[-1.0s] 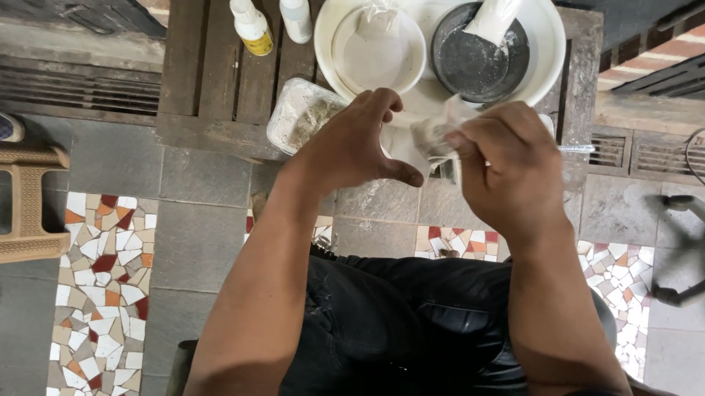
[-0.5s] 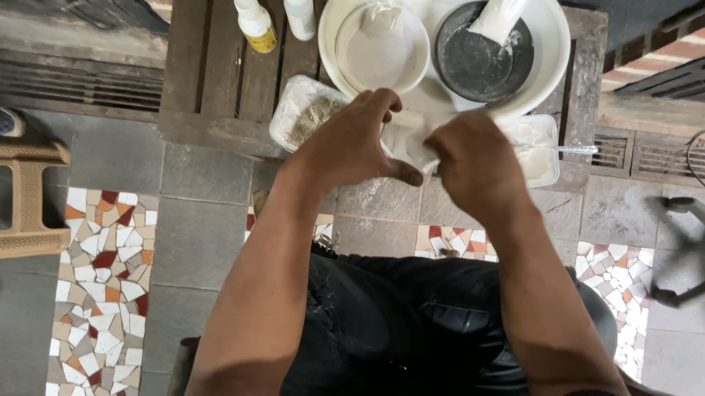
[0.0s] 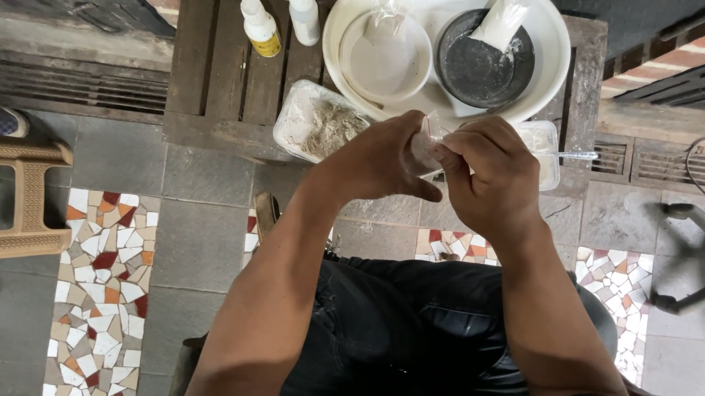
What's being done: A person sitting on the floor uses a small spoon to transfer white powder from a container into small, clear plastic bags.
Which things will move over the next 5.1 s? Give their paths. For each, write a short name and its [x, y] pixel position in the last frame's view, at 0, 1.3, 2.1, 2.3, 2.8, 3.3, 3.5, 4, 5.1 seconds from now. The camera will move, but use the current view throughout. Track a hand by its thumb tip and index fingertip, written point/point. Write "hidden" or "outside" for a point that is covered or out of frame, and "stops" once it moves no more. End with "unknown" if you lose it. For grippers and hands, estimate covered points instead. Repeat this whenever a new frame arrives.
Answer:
small clear plastic bag: [427, 145] [435, 135] [439, 132] [438, 124] [425, 134] [349, 66] [342, 58] [335, 52] [336, 50]
left hand: [445, 211]/[427, 142] [460, 173]/[462, 112] [461, 168]/[463, 115] [449, 161]/[450, 96] [450, 165]/[453, 113] [375, 94]/[359, 45] [369, 84]/[351, 35] [365, 73]/[343, 24] [367, 74]/[346, 22]
right hand: [433, 142]/[443, 148] [433, 168]/[444, 136] [452, 146]/[458, 139] [457, 149]/[453, 127] [416, 183]/[439, 129] [377, 173]/[392, 139] [370, 176]/[375, 146] [383, 153]/[380, 145] [386, 149]/[383, 142]

